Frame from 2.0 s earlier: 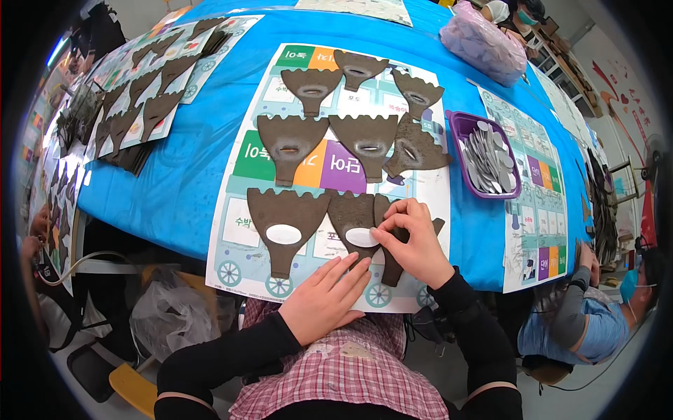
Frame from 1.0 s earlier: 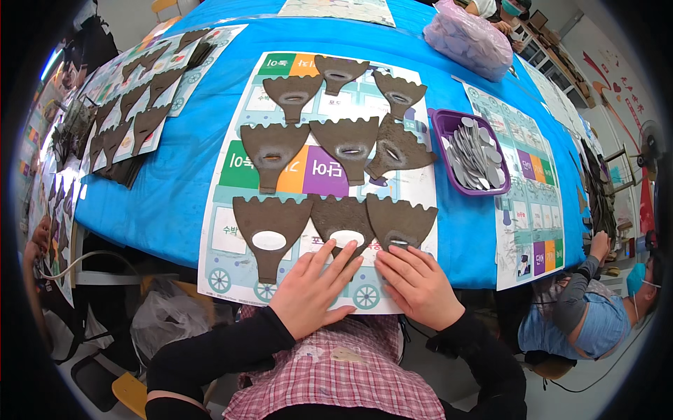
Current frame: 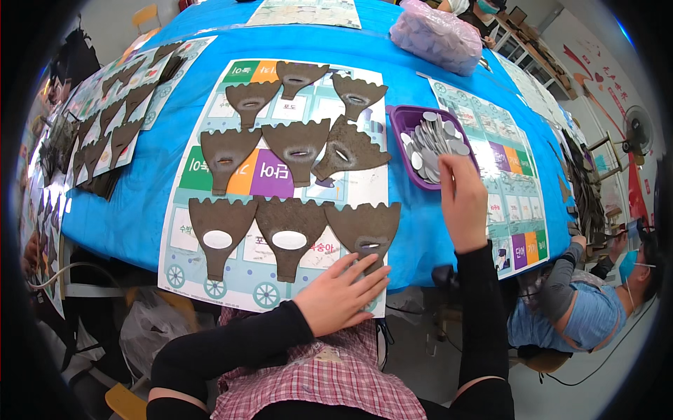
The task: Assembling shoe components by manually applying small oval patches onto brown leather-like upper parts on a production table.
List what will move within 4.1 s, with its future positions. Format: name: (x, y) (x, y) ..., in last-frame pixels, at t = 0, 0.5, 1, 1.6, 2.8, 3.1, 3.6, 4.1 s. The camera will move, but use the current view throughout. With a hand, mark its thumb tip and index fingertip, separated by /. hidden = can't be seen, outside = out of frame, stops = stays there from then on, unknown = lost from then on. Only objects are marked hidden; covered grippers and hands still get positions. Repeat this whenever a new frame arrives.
left hand: (371, 314)/(387, 279) (367, 320)/(372, 274) (367, 321)/(371, 275) (369, 312)/(374, 258) (224, 236)/(223, 204) (209, 236)/(209, 205) (186, 220)/(190, 188) (220, 166)/(219, 140)
right hand: (444, 167)/(442, 161) (386, 240)/(395, 241) (381, 243)/(391, 246) (400, 226)/(412, 228) (454, 159)/(458, 162) (434, 144)/(442, 139) (443, 128)/(446, 131) (236, 149)/(243, 145)

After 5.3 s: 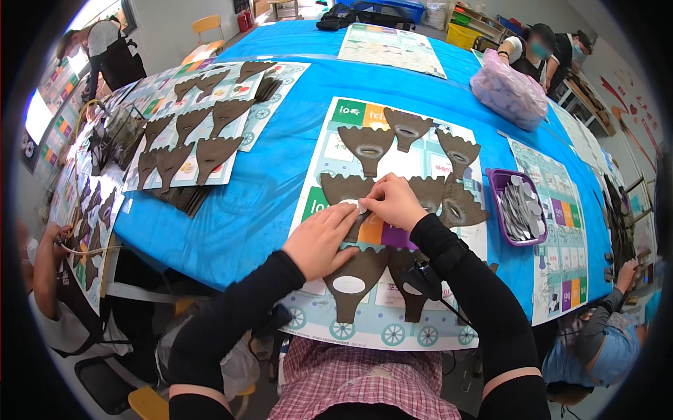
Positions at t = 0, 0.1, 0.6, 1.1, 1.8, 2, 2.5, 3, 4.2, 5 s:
white oval patch: hidden hidden hidden (511, 163) (424, 196) (412, 206) (409, 208) (419, 210) (413, 209) (413, 209)
brown scalloped shoe upper: (461, 208) (461, 208) (461, 208) (461, 208) (461, 208) (461, 208) (461, 208) (484, 196) (468, 217) (468, 217)
left hand: (354, 244)/(353, 211) (361, 243)/(363, 210) (358, 241)/(357, 210) (378, 247)/(382, 221) unknown
right hand: (362, 203)/(371, 204) (366, 199)/(375, 202) (509, 199)/(518, 199) (514, 164)/(518, 163) (435, 198)/(437, 199) (424, 206)/(428, 206) (420, 207)/(427, 208) (482, 175)/(480, 175) (517, 202)/(525, 202) (477, 222)/(480, 225)

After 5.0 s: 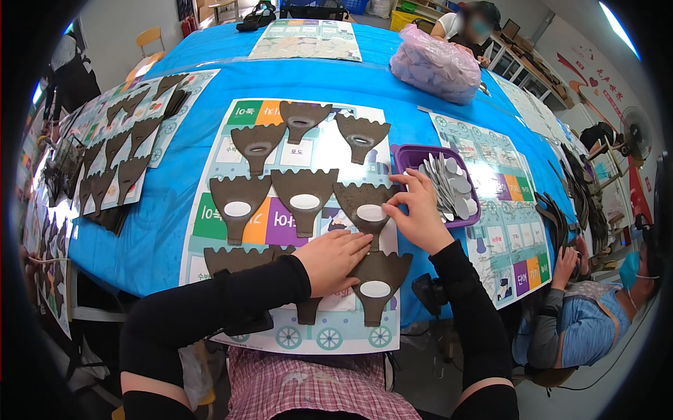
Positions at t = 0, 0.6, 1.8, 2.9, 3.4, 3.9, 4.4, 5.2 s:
left hand: (356, 280)/(366, 246) (353, 280)/(365, 245) (258, 224)/(269, 193) (262, 197)/(261, 174) (262, 183)/(261, 156) (267, 180)/(264, 152) stops
right hand: (387, 209)/(392, 211) (383, 212)/(389, 213) (450, 154)/(454, 155) (270, 144)/(279, 146) (271, 147)/(280, 148) (421, 129)/(430, 130) (430, 157)/(437, 157) (419, 167)/(422, 165)

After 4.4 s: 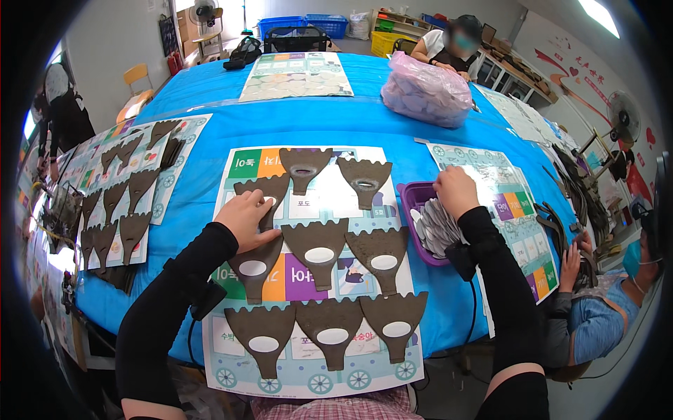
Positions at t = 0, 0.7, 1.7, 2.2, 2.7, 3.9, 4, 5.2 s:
left hand: (276, 231)/(270, 200) (279, 234)/(269, 203) (306, 225)/(304, 196) (305, 203)/(307, 182) (310, 196)/(303, 174) (361, 246)/(363, 215) (362, 247)/(363, 215) (365, 180)/(363, 163)
right hand: (433, 188)/(440, 187) (424, 203)/(426, 200) (312, 166)/(316, 170) (312, 168)/(318, 171) (406, 112)/(404, 117) (370, 182)/(374, 183) (370, 183)/(374, 184) (639, 231)/(609, 243)

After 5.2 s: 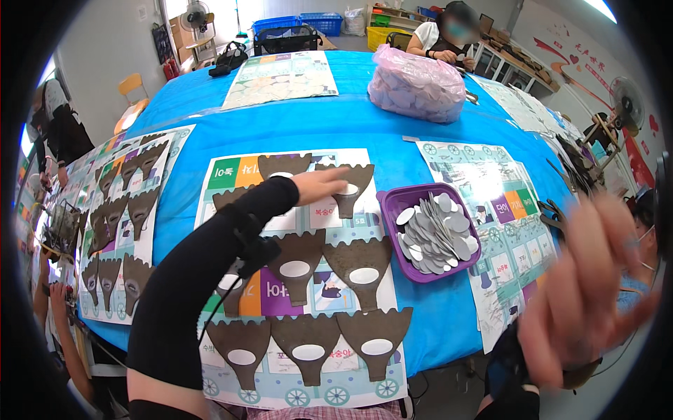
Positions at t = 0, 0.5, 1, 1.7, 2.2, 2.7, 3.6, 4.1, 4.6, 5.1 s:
white oval patch: (348, 189) (346, 190) (353, 190) (337, 204) (337, 204) (337, 204) hidden hidden hidden hidden
printed poster board carrying shoe uppers: (291, 278) (291, 278) (291, 278) (281, 274) (270, 281) (269, 287) (190, 373) stops
printed poster board carrying shoe uppers: (119, 223) (119, 223) (119, 223) (119, 223) (116, 234) (104, 243) (272, 315) (281, 330) stops
left hand: (344, 187)/(345, 169) (341, 210)/(343, 183) (362, 220)/(366, 191) (189, 356)/(174, 338) (125, 305)/(131, 300) (126, 321)/(115, 305) (310, 395)/(299, 372) (365, 419)/(389, 408) (355, 378)/(379, 363) unknown

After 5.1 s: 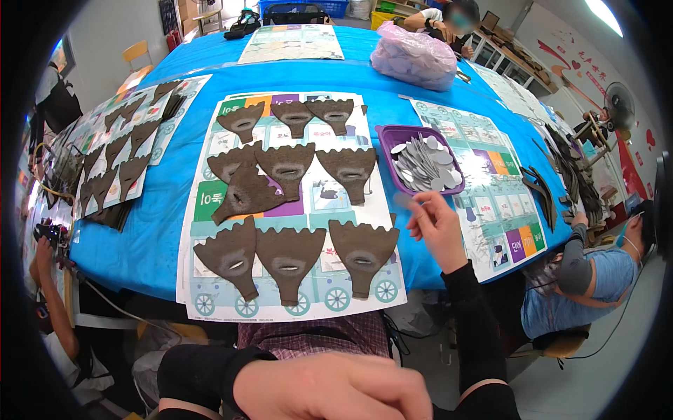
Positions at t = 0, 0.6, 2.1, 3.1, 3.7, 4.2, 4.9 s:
white oval patch: (405, 201) (410, 241) (368, 258) stops
left hand: outside (358, 328)/(380, 301) (376, 314)/(383, 264) (305, 323)/(311, 298) (294, 310)/(289, 276) (292, 316)/(291, 287) (309, 308)/(300, 264)
right hand: (413, 206)/(414, 205) (426, 240)/(429, 239) (439, 181)/(448, 179) (307, 258)/(321, 262) (306, 259)/(319, 263) (306, 260)/(319, 264) (445, 170)/(448, 174)

